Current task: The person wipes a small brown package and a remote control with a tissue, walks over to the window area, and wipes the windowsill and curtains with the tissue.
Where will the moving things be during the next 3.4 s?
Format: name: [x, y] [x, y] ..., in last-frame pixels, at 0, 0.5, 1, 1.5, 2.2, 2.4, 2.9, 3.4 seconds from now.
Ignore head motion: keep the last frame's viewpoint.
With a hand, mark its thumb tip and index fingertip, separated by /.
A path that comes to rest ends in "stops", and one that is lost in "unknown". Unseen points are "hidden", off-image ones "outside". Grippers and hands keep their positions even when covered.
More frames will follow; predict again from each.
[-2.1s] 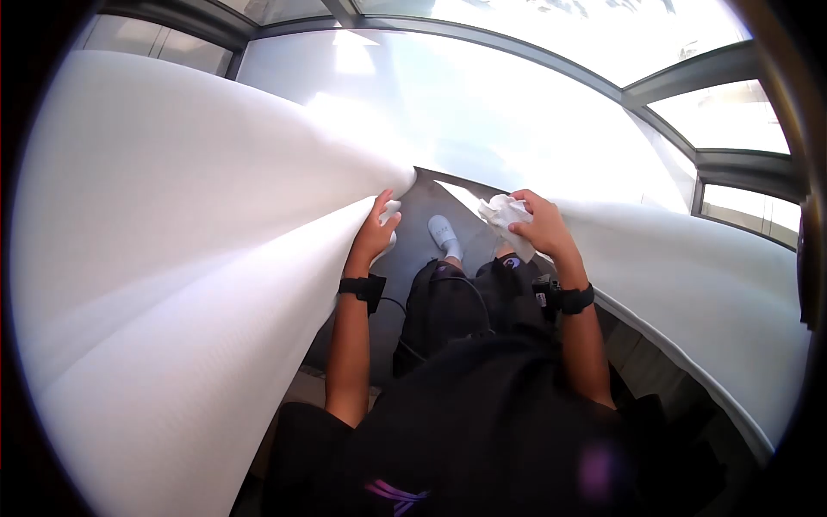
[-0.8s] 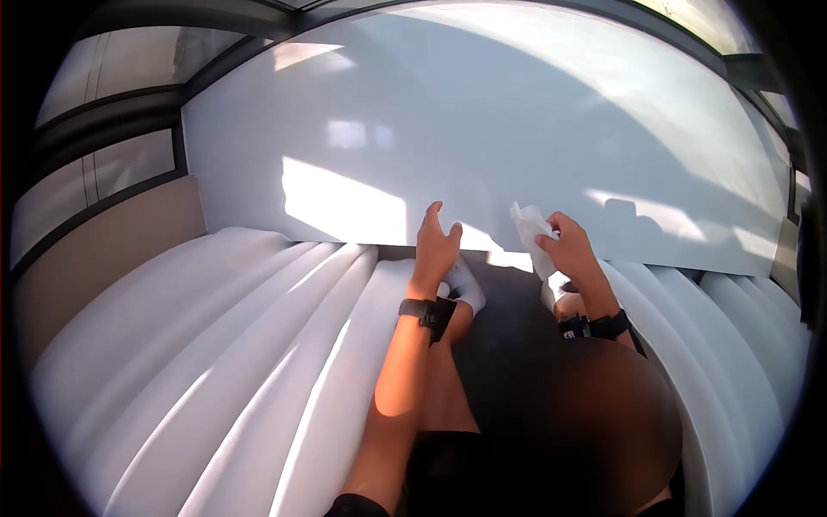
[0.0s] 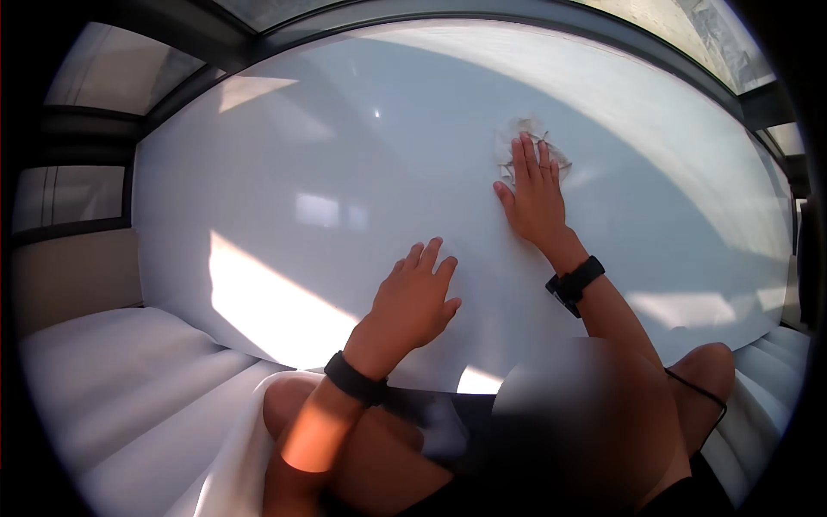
crumpled white tissue: [527, 145] [424, 148] [386, 147] [396, 139] [418, 108] [409, 83] [387, 83] [403, 145]
left hand: [452, 298]/[449, 259] [440, 266]/[427, 218] [436, 285]/[423, 241] [420, 252]/[401, 214] [416, 226]/[401, 183] [413, 233]/[403, 191] [409, 236]/[405, 194] [414, 250]/[406, 188]
right hand: [501, 185]/[519, 144] [430, 189]/[424, 147] [388, 192]/[378, 157] [397, 182]/[388, 147] [407, 139]/[411, 108] [392, 107]/[401, 83] [375, 105]/[380, 84] [402, 180]/[393, 150]

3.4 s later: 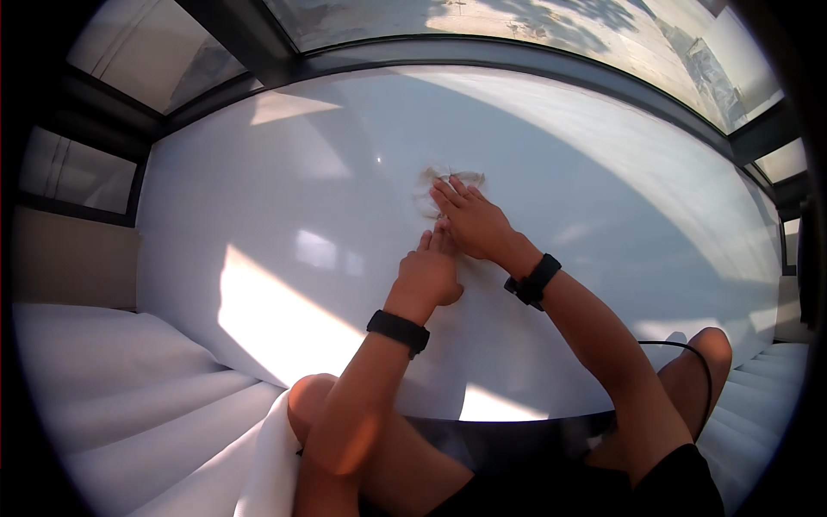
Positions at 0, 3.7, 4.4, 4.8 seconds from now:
crumpled white tissue: [447, 189] [509, 265] stops
left hand: [451, 287]/[447, 229] [477, 297]/[475, 296] [481, 298]/[469, 301] [480, 299]/[469, 299]

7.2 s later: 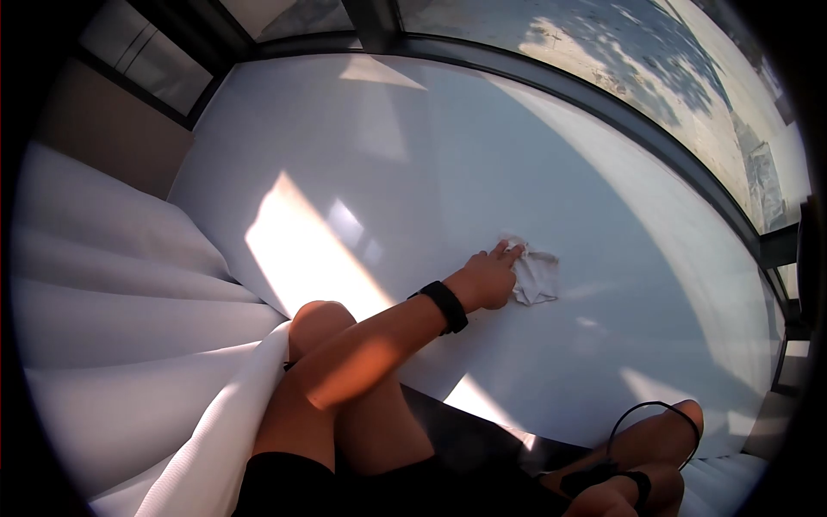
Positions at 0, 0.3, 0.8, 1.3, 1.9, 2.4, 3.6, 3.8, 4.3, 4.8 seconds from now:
crumpled white tissue: [534, 274] [533, 275] [532, 274] [532, 273] [530, 277] hidden [533, 278] [539, 278] [527, 325] [525, 419]
left hand: [499, 294]/[490, 288] [498, 294]/[490, 287] [497, 295]/[489, 289] [497, 295]/[491, 283] [495, 295]/[504, 261] unknown

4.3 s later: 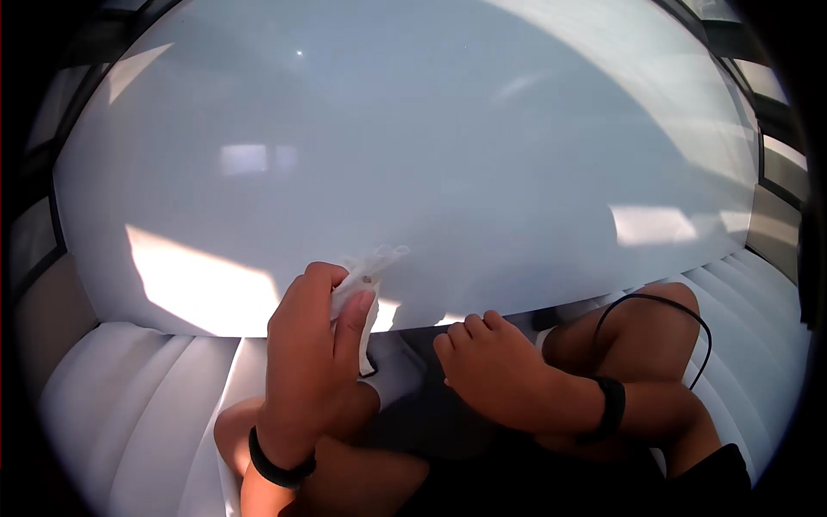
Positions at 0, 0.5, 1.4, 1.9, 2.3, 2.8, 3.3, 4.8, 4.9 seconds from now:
crumpled white tissue: [359, 292] [444, 359] [447, 364] [457, 370] [449, 377] [450, 378] [452, 377] [457, 366] [453, 369]
white curtain: [149, 414] [149, 414] [149, 414] [149, 414] [149, 414] [149, 414] [149, 414] outside outside
left hand: [364, 296]/[349, 289] [483, 380]/[478, 355] [291, 291]/[258, 261] [293, 301]/[258, 267] [310, 296]/[294, 267] [352, 284]/[354, 239] [383, 323]/[376, 285] [370, 378]/[359, 373] [352, 381]/[339, 376]
right hand: [460, 373]/[467, 352] [497, 354]/[485, 322] [472, 381]/[475, 364] [467, 391]/[475, 376] [462, 397]/[470, 383] [461, 401]/[468, 387] [466, 398]/[468, 386] [465, 384]/[463, 375] [466, 384]/[461, 374]

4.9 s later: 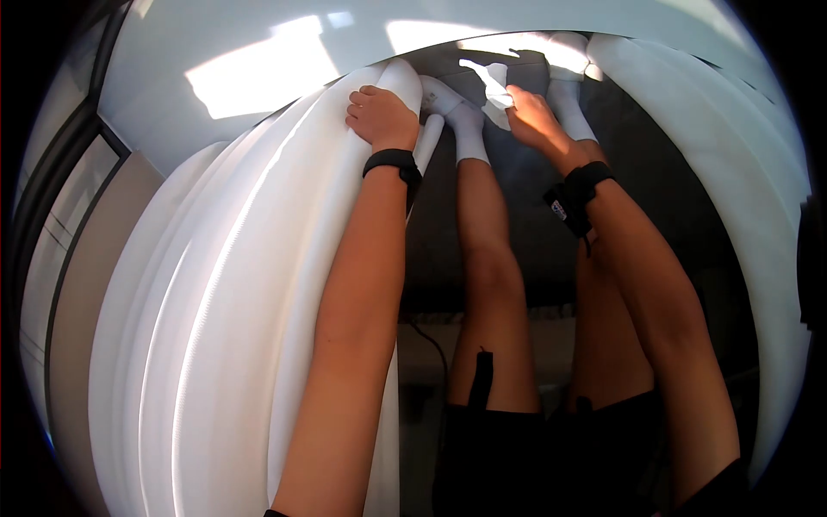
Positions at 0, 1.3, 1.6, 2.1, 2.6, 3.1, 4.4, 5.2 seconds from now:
crumpled white tissue: [492, 89] [482, 77] [473, 82] [461, 69] [482, 73] [461, 84] [448, 91] [432, 101]
white curtain: [246, 297] [258, 233] [282, 228] [294, 211] [287, 234] [278, 222] [280, 210] [283, 207]
left hand: [390, 108]/[378, 106] [431, 116]/[434, 115] [445, 121]/[427, 140] [452, 112]/[445, 114] [434, 143]/[422, 147] [445, 136]/[435, 138] [437, 128]/[450, 119] [436, 127]/[449, 116]
right hand: [508, 105]/[503, 98] [501, 92]/[482, 71] [494, 96]/[472, 77] [478, 111]/[443, 97] [492, 84]/[475, 78] [479, 96]/[464, 82] [473, 96]/[457, 92] [451, 107]/[455, 109]

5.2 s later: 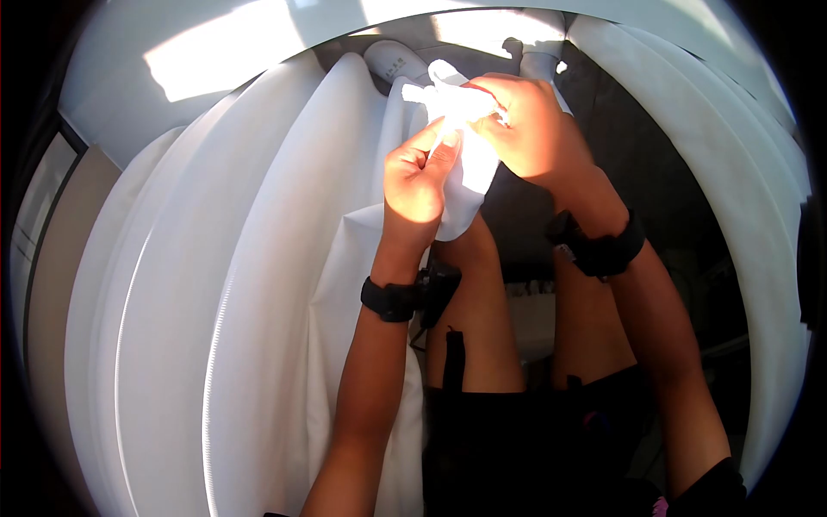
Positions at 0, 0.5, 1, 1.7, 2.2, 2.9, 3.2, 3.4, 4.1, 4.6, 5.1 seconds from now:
crumpled white tissue: [452, 100] [448, 111] [451, 113] [448, 117] [447, 121] [459, 83] [480, 105] [509, 100] [513, 148] [486, 149] [493, 147]
white curtain: [235, 291] [237, 301] [233, 304] [235, 306] [235, 306] [230, 309] [230, 304] [225, 306] [250, 308] stops
left hand: [453, 137]/[470, 121] [447, 143]/[464, 131] [451, 143]/[469, 138] [447, 151]/[470, 149] [450, 157]/[468, 154] [446, 155]/[462, 143] [424, 157]/[421, 135] [418, 146]/[410, 109] [493, 173]/[483, 163] [488, 167]/[472, 165] [500, 177]/[489, 171]
right hand: [481, 114]/[485, 115] [475, 130]/[486, 132] [476, 134]/[487, 134] [465, 143]/[483, 142] [473, 146]/[486, 143] [487, 154]/[452, 138] [512, 109]/[493, 97] [529, 102]/[517, 91] [528, 158]/[521, 145] [528, 164]/[523, 160] [517, 185]/[515, 182]

